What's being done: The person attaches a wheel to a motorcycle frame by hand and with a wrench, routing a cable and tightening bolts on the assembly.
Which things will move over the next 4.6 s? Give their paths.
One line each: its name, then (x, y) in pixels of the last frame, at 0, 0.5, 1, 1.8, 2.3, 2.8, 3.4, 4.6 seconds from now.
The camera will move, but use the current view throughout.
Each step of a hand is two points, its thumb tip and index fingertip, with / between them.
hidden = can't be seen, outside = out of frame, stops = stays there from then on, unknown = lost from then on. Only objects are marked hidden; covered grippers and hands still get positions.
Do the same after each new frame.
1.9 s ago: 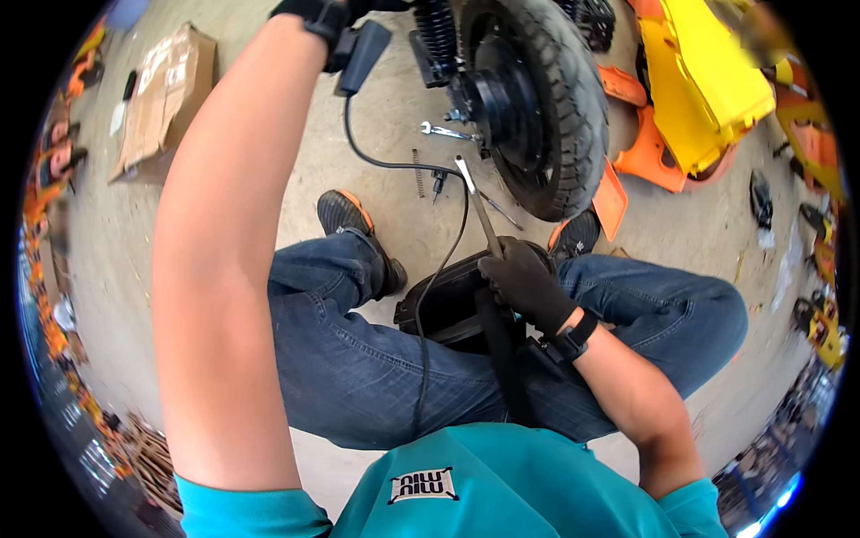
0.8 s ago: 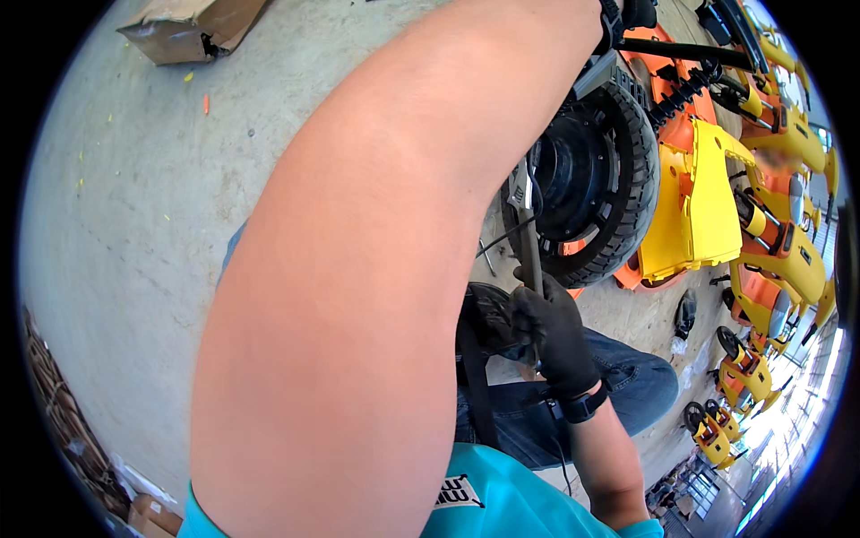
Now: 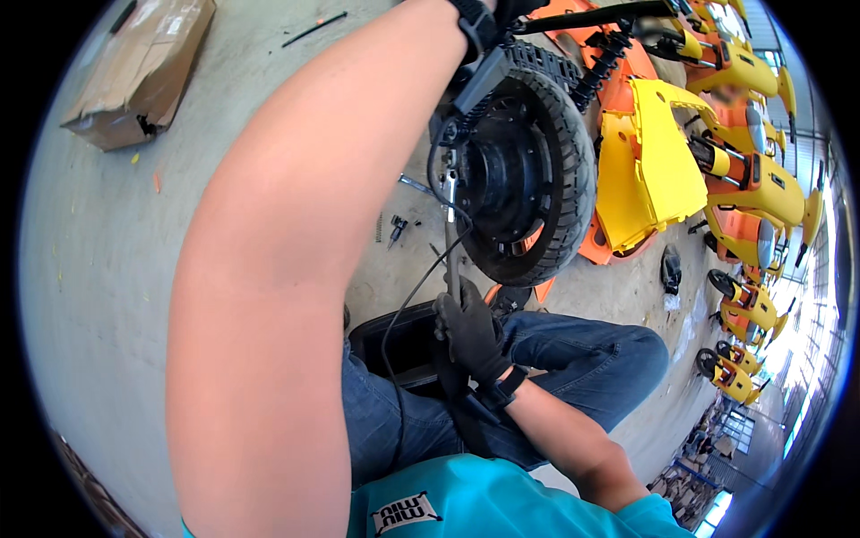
large adjustable wrench: (451, 245) (437, 236) (431, 234) (420, 236) (426, 260) (644, 295) (569, 289) (633, 292)
left hand: outside outside outside/(530, 2) outside/(514, 4) (534, 4)/(527, 7) (507, 2)/(495, 2) (481, 48)/(464, 39) (479, 10)/(485, 9)
right hand: (439, 297)/(441, 279) (435, 306)/(439, 293) (425, 289)/(433, 298) (422, 283)/(423, 288) (434, 330)/(437, 324) (662, 368)/(663, 367) (544, 316)/(544, 319) (632, 210)/(625, 211)

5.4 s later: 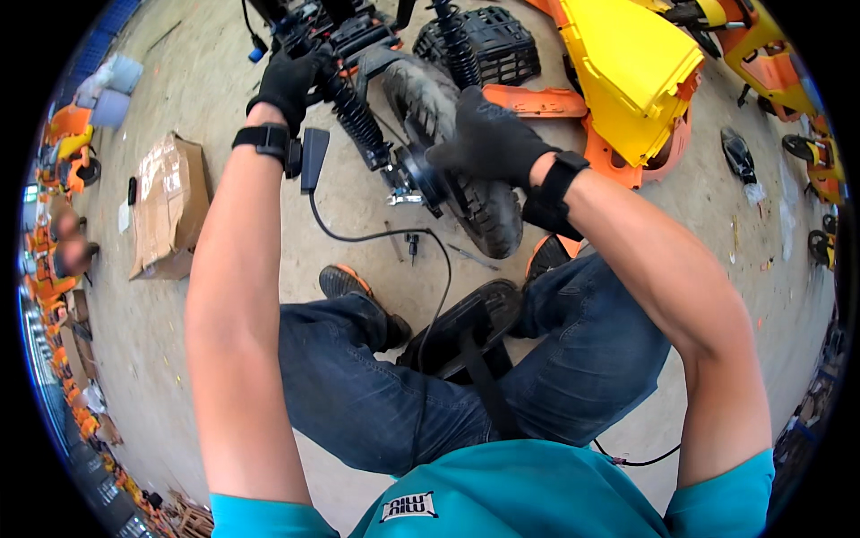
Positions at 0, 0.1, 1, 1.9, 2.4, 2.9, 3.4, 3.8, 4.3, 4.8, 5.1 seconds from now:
left hand: (324, 56)/(324, 55) (321, 57)/(322, 52) (319, 56)/(319, 52) (322, 62)/(321, 55) (334, 48)/(335, 51) (319, 64)/(313, 72) (312, 73)/(315, 86) (362, 164)/(358, 155) (382, 189)/(381, 164) (389, 190)/(385, 174) (387, 189)/(381, 173)

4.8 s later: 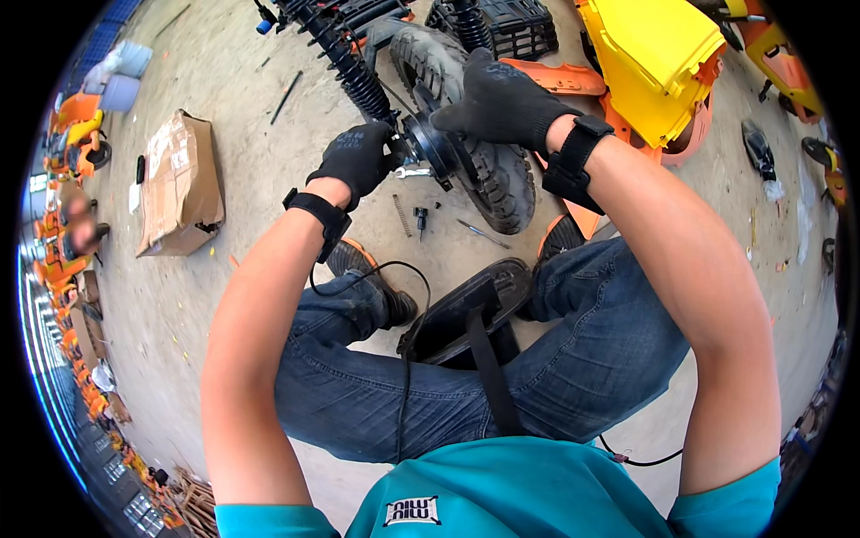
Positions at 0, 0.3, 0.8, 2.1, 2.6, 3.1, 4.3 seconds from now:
left hand: (394, 158)/(391, 143) (393, 157)/(386, 142) (295, 109)/(292, 106) (291, 161)/(280, 148) (291, 165)/(282, 155) (295, 164)/(287, 152) (293, 154)/(284, 142)
right hand: (441, 120)/(484, 81) (442, 123)/(484, 78) (447, 115)/(452, 77) (486, 100)/(471, 82) (450, 82)/(491, 72) (461, 69)/(508, 70) (495, 70)/(520, 65)

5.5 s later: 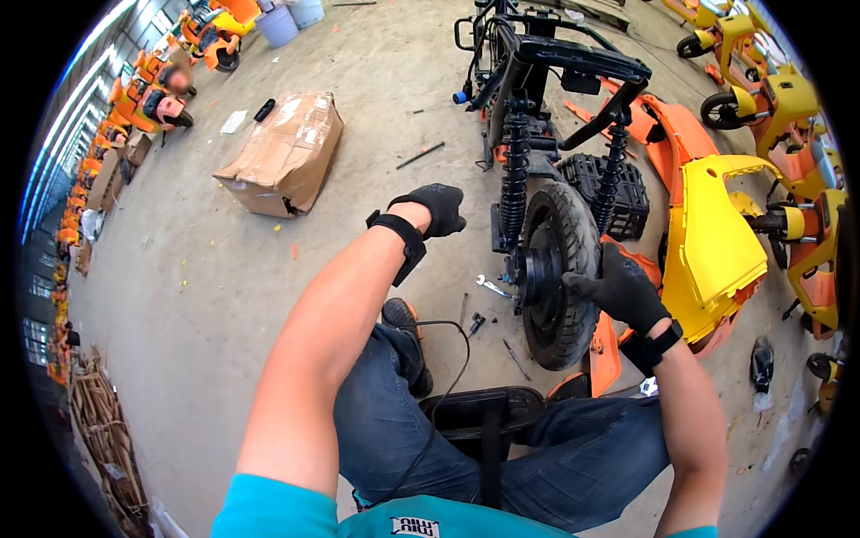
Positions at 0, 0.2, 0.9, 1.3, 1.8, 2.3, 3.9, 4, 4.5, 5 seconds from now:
left hand: (460, 225)/(452, 206) (458, 223)/(450, 204) (454, 223)/(445, 207) (446, 222)/(439, 203) (442, 221)/(436, 201) (440, 217)/(433, 200) (472, 332)/(469, 326) (470, 336)/(466, 331) (459, 340)/(457, 338) (464, 327)/(452, 325)
right hand: (571, 281)/(599, 260) (573, 281)/(601, 259) (574, 280)/(599, 261) (572, 280)/(603, 259) (567, 275)/(595, 260) (589, 257)/(615, 253) (567, 279)/(604, 262) (567, 279)/(604, 262) (570, 280)/(604, 260) (569, 283)/(595, 257)

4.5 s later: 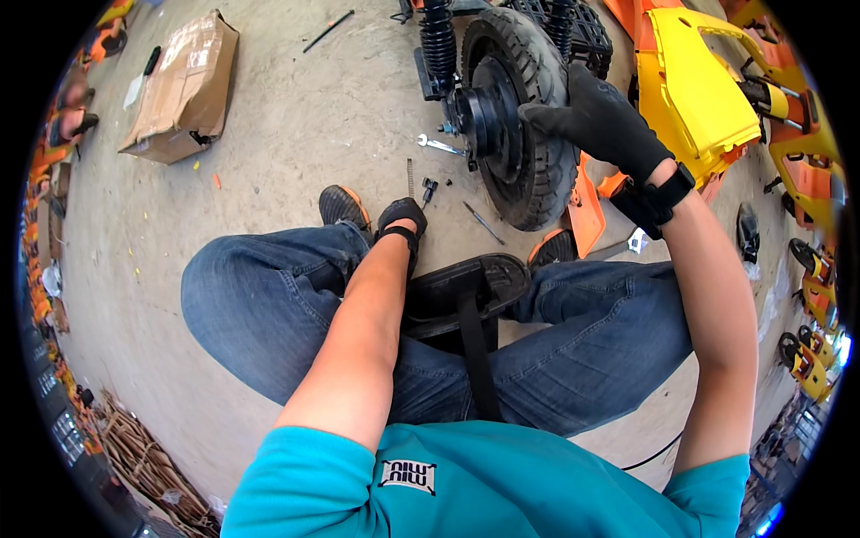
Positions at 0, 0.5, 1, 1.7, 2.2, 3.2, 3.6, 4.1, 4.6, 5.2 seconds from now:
black hub-motor wheel with tire: (517, 120) (509, 100) (513, 106) (519, 119) (529, 122) (520, 113) (511, 105) (520, 103) (509, 108) (493, 109)
thin metal coil spring: (410, 178) (410, 178) (412, 163) hidden hidden hidden hidden hidden hidden (406, 230)
left hand: (414, 215)/(412, 213) (417, 198)/(403, 200) (411, 186)/(406, 187) (426, 169)/(423, 170) (436, 206)/(441, 203) (452, 197)/(435, 178) (474, 170)/(466, 165) (480, 182)/(462, 175) (473, 167)/(465, 165) (473, 173)/(471, 174)
right hand: (531, 117)/(572, 91) (531, 118)/(560, 87) (530, 120)/(564, 92) (553, 102)/(582, 89) (550, 110)/(576, 84) (545, 121)/(567, 87) (537, 132)/(564, 75) (529, 131)/(562, 75) (534, 128)/(557, 74) (533, 129)/(557, 69)

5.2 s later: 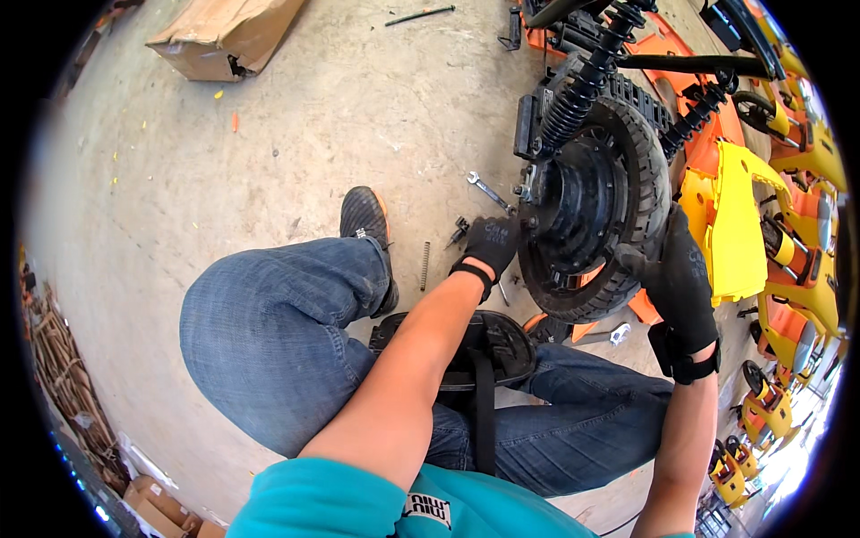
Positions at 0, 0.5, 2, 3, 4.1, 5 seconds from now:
black hub-motor wheel with tire: (593, 208) (610, 212) (592, 209) (611, 183) (594, 206) (586, 205)
left hand: (513, 231)/(509, 230) (518, 237)/(503, 233) (543, 211)/(547, 208) (510, 168)/(523, 156) (521, 161)/(524, 168) (518, 174)/(519, 178)
right hand: (623, 250)/(662, 202) (622, 253)/(673, 205) (641, 266)/(681, 230) (614, 269)/(675, 221) (637, 268)/(675, 230) (627, 256)/(662, 214)

